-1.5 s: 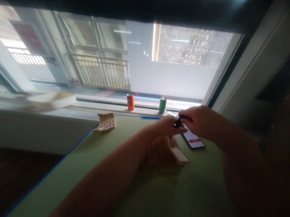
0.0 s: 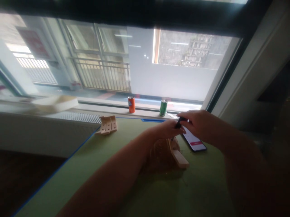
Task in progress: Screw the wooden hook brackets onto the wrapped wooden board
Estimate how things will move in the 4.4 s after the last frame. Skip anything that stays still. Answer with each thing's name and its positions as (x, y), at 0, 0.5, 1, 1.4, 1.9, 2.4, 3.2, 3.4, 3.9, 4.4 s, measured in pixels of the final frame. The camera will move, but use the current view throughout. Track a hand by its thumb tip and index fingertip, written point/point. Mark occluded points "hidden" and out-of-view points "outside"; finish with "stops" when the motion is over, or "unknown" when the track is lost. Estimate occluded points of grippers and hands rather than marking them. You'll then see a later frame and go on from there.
black-handled screwdriver: (179, 125) (178, 126) (179, 126) (178, 121) (178, 125) (180, 125) (179, 125) (179, 127) (177, 125) (191, 108)
left hand: (185, 132)/(184, 134) (187, 130)/(187, 130) (184, 130)/(182, 130) (182, 126)/(181, 128) (185, 130)/(184, 129) (184, 129)/(184, 132) (181, 132)/(182, 134) (181, 133)/(185, 134) (176, 137)/(180, 131) (175, 133)/(177, 132)
right hand: (181, 122)/(180, 123) (175, 119)/(187, 124) (178, 121)/(184, 124) (180, 116)/(179, 116) (176, 118)/(185, 123) (180, 122)/(178, 123) (183, 123)/(182, 124) (181, 123)/(182, 127) (175, 116)/(185, 123) (201, 95)/(201, 105)

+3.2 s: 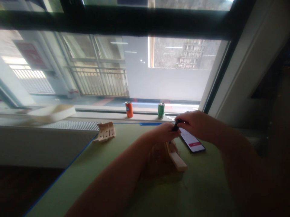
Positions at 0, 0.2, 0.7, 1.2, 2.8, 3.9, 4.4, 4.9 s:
black-handled screwdriver: (175, 128) (175, 129) (173, 127) (184, 111) (251, 106) (164, 143) (165, 143) (166, 143)
wooden hook bracket: (176, 157) (176, 157) (176, 158) (175, 156) (177, 159) (153, 160) (153, 161) (159, 157)
plastic-wrapped wooden board: (159, 162) (159, 162) (159, 162) (159, 162) (153, 180) (124, 190) (121, 188) (121, 188)
left hand: (178, 134)/(179, 136) (178, 135)/(181, 136) (173, 139)/(177, 133) (172, 135)/(174, 134) (156, 193)/(163, 146) (132, 194)/(144, 145) (146, 148)/(147, 128) (155, 144)/(157, 139)
right hand: (177, 125)/(177, 126) (176, 126)/(178, 129) (170, 119)/(180, 125) (192, 98)/(193, 108) (261, 78)/(247, 82) (165, 144)/(165, 140) (165, 143)/(167, 141) (165, 143)/(166, 144)

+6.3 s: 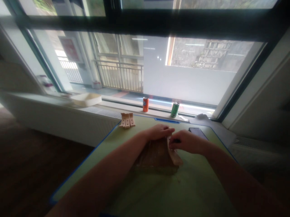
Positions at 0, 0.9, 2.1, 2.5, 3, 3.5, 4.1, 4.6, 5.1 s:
black-handled screwdriver: (176, 141) (178, 141) (179, 140) (189, 149) (188, 152) (188, 153) (190, 154) (191, 153) (184, 137)
left hand: (174, 132)/(170, 136) (171, 141)/(171, 141) (172, 141)/(173, 141) (172, 141)/(172, 141) (173, 141)/(172, 142) (173, 141)/(171, 142) (172, 141)/(171, 142) (173, 141)/(172, 141) (175, 141)/(173, 141)
right hand: (171, 147)/(171, 149) (172, 148)/(171, 149) (174, 148)/(172, 150) (173, 148)/(173, 151) (170, 147)/(171, 150) (169, 145)/(170, 148) (172, 150)/(173, 152) (173, 148)/(171, 151) (185, 120)/(185, 125)

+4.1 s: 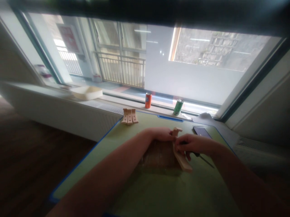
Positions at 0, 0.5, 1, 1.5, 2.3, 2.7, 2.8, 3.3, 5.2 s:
black-handled screwdriver: (198, 155) (199, 154) (195, 138) (189, 133) (187, 133) (187, 133) (190, 132) (189, 141) (187, 133)
left hand: (177, 140)/(176, 140) (178, 140)/(176, 140) (181, 141)/(178, 140) (181, 132)/(176, 137) (180, 136)/(176, 139) (175, 123)/(177, 115) (180, 122)/(183, 117) (184, 140)/(184, 131) (184, 139)/(187, 131)
right hand: (179, 150)/(179, 152) (180, 148)/(177, 151) (196, 120)/(196, 125) (194, 122)/(195, 119) (189, 123)/(191, 120) (189, 123)/(187, 122) (190, 121)/(189, 122) (198, 116)/(200, 129) (188, 118)/(188, 124)

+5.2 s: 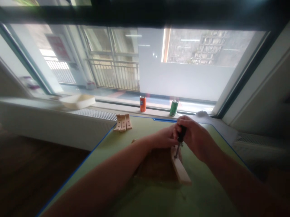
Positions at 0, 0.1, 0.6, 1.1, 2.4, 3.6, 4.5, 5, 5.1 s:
black-handled screwdriver: (181, 137) (182, 138) (188, 143) (189, 142) (189, 139) (192, 139) (193, 141) stops
wooden hook bracket: (179, 165) (178, 166) (183, 171) stops
left hand: (180, 143)/(183, 133) (180, 137)/(182, 125) (194, 156)/(188, 145) (193, 157)/(185, 146) (188, 144)/(187, 146) (191, 146)/(185, 147) (192, 150)/(188, 148) (190, 150)/(185, 146) (193, 153)/(189, 142)
right hand: (181, 121)/(181, 127) (181, 125)/(177, 127) (186, 137)/(188, 137) (191, 138)/(197, 141) (197, 139)/(191, 124) (195, 136)/(197, 126) (200, 136)/(199, 130) (202, 136)/(197, 126) (198, 138)/(199, 133)

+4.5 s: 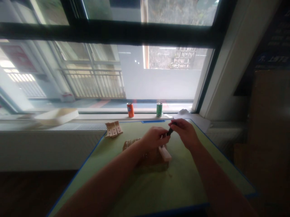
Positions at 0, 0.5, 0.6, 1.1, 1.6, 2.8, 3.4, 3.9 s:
left hand: (170, 138)/(168, 138) (169, 138)/(166, 137) (170, 139)/(168, 133) (169, 138)/(165, 139) (170, 139)/(168, 140) (169, 134)/(171, 135) (166, 131)/(169, 135) (169, 135)/(165, 135)

